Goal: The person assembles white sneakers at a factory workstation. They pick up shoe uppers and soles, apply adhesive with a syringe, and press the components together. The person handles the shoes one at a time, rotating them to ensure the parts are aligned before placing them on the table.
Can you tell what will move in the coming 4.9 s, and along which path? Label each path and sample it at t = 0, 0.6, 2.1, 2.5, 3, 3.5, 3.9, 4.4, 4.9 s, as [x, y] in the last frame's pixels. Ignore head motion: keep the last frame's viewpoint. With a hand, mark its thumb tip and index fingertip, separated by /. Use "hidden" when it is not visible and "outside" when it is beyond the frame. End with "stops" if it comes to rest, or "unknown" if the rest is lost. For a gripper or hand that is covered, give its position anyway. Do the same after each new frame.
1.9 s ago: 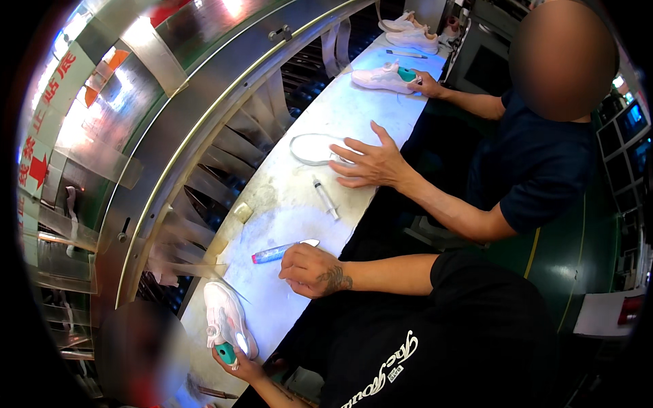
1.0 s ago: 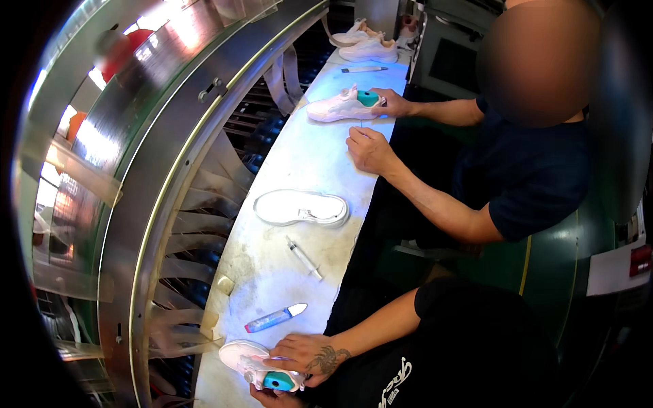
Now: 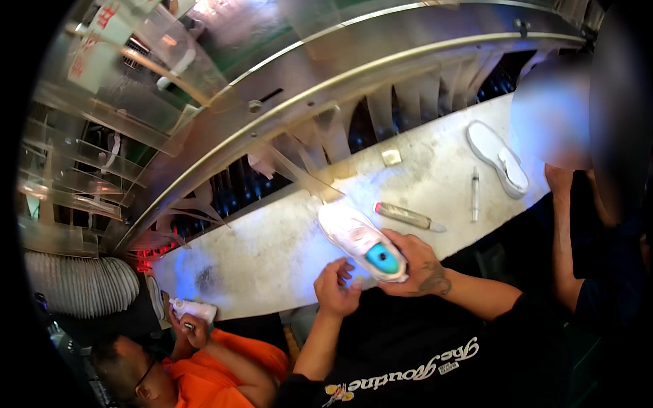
white rubber sole: hidden hidden [182, 133] [184, 132] [209, 75] [260, 87] [229, 90] [237, 66] [236, 72]
left hand: [362, 274]/[344, 256] [364, 277]/[351, 263] [366, 272]/[356, 265] [366, 273]/[356, 266] [361, 275]/[353, 268] [332, 263]/[328, 240] [210, 137]/[220, 127] [168, 134]/[205, 123] [280, 146]/[262, 143]

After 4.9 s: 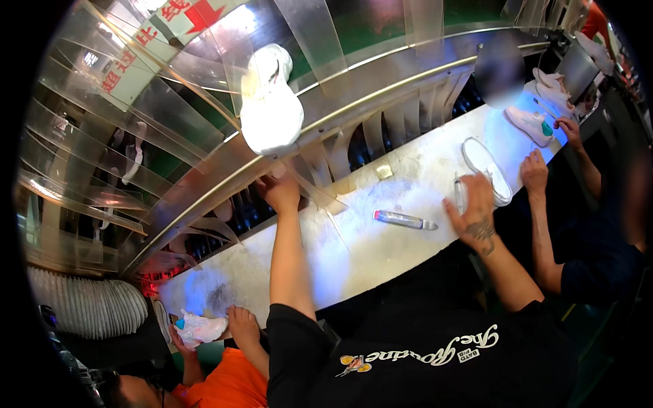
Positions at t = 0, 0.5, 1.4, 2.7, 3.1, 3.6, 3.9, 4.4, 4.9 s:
white rubber sole: [270, 100] [270, 100] [270, 100] [343, 265] [341, 267] [340, 267] [339, 271] [337, 267] [339, 250]
white shoe upper on green last: hidden [263, 242] [475, 175] [529, 138] stops
left hand: [288, 169]/[271, 167] [245, 275]/[254, 257] [316, 219]/[307, 203] [339, 283]/[330, 276] [307, 283]/[299, 272] [149, 167]/[146, 175] [255, 215]/[245, 210] [248, 189]/[228, 182] [314, 294]/[276, 287]
right hand: [453, 203]/[466, 180] [409, 238]/[409, 231] [472, 193]/[484, 181] [368, 268]/[346, 257] [366, 275]/[346, 271] [374, 291]/[358, 276] [375, 299]/[362, 278] [367, 291]/[356, 274] [371, 276]/[359, 272]

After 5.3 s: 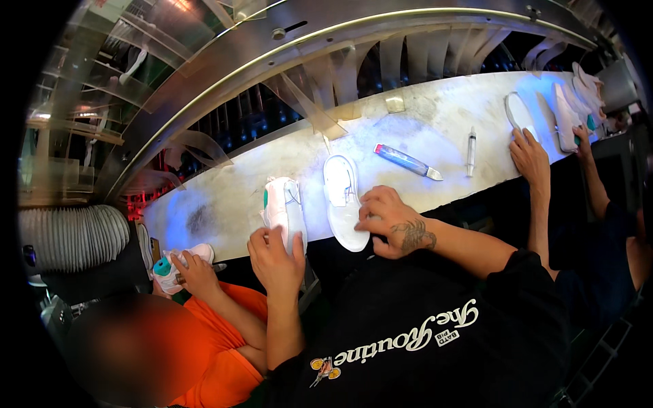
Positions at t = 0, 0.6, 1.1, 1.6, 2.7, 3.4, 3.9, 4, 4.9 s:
white rubber sole: [345, 202] [345, 205] [326, 222] [328, 220] [327, 213] [316, 221] [315, 228] [316, 216] [322, 217]
white shoe upper on green last: [285, 212] [287, 220] [287, 222] [285, 221] [283, 211] [278, 216] [279, 227] [282, 221] [283, 219]
left hand: [297, 236]/[279, 224] [311, 203]/[310, 197] [312, 208]/[310, 201] [310, 208]/[311, 205] [328, 213]/[322, 210] [318, 209]/[308, 212] [310, 203]/[305, 204] [309, 200]/[306, 200] [315, 199]/[308, 195]
right hand: [376, 234]/[361, 224] [349, 200]/[344, 195] [324, 211]/[325, 205] [323, 209]/[324, 205] [343, 202]/[338, 193] [335, 210]/[331, 201] [325, 215]/[316, 191] [325, 213]/[315, 189] [329, 212]/[323, 202]

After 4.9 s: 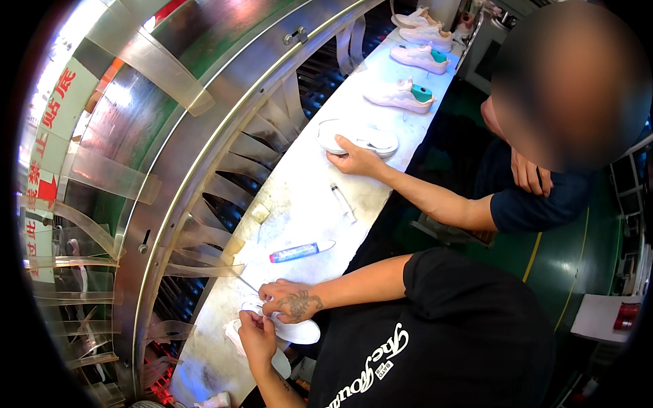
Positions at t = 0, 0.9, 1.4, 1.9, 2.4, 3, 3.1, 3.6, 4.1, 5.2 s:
left hand: [265, 318]/[258, 319] [244, 323]/[234, 316] [260, 326]/[254, 323] [288, 321]/[279, 322] [268, 324]/[265, 323] [279, 327]/[275, 325] [287, 326]/[281, 323] [255, 324]/[249, 320] [261, 327]/[257, 324] [261, 329]/[261, 326]

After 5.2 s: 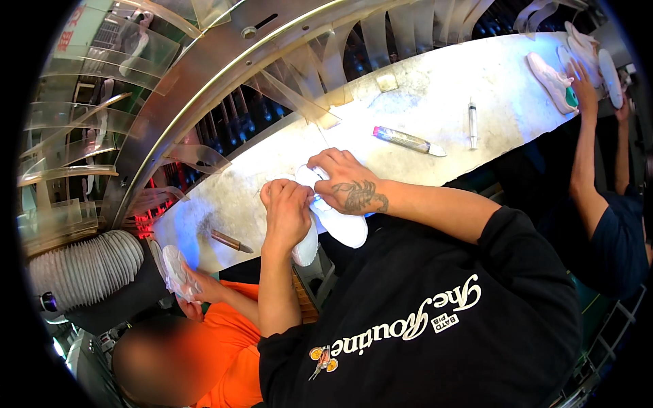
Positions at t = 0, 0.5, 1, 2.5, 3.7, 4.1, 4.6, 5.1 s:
white rubber sole: [333, 209] [332, 214] [326, 209] [385, 252] [367, 252] [390, 238] [394, 237] [391, 242]
white shoe upper on green last: [297, 224] [298, 224] [291, 214] [360, 230] [354, 220] [366, 205] [372, 212] [374, 213]
left hand: [308, 200]/[310, 197] [309, 198]/[307, 195] [310, 249]/[291, 244] [378, 270]/[367, 269] [373, 251]/[343, 251] [400, 243]/[369, 244] [395, 238]/[370, 242] [392, 244]/[362, 244]
right hand: [326, 198]/[322, 192] [326, 200]/[323, 189] [355, 253]/[348, 247] [386, 265]/[388, 257] [378, 263]/[360, 234] [400, 239]/[383, 208] [409, 246]/[393, 216] [405, 252]/[388, 227]

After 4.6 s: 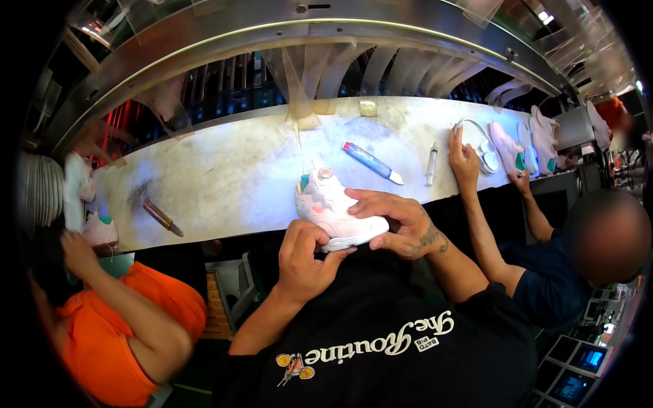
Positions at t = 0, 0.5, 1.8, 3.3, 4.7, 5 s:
white rubber sole: [352, 241] [349, 245] [338, 244] [334, 239] [331, 238] [329, 243]
white rubber sole: hidden hidden outside [130, 5] [112, 11] [114, 10]
left hand: [349, 246]/[325, 243] [345, 253]/[316, 243] [233, 123]/[220, 121] [122, 39]/[110, 39] [116, 64]/[110, 68] [110, 61]/[98, 58]
right hand: [370, 250]/[358, 216] [363, 256]/[352, 225] [342, 255]/[347, 226] [334, 254]/[340, 222] [334, 256]/[340, 223] [331, 259]/[336, 226]

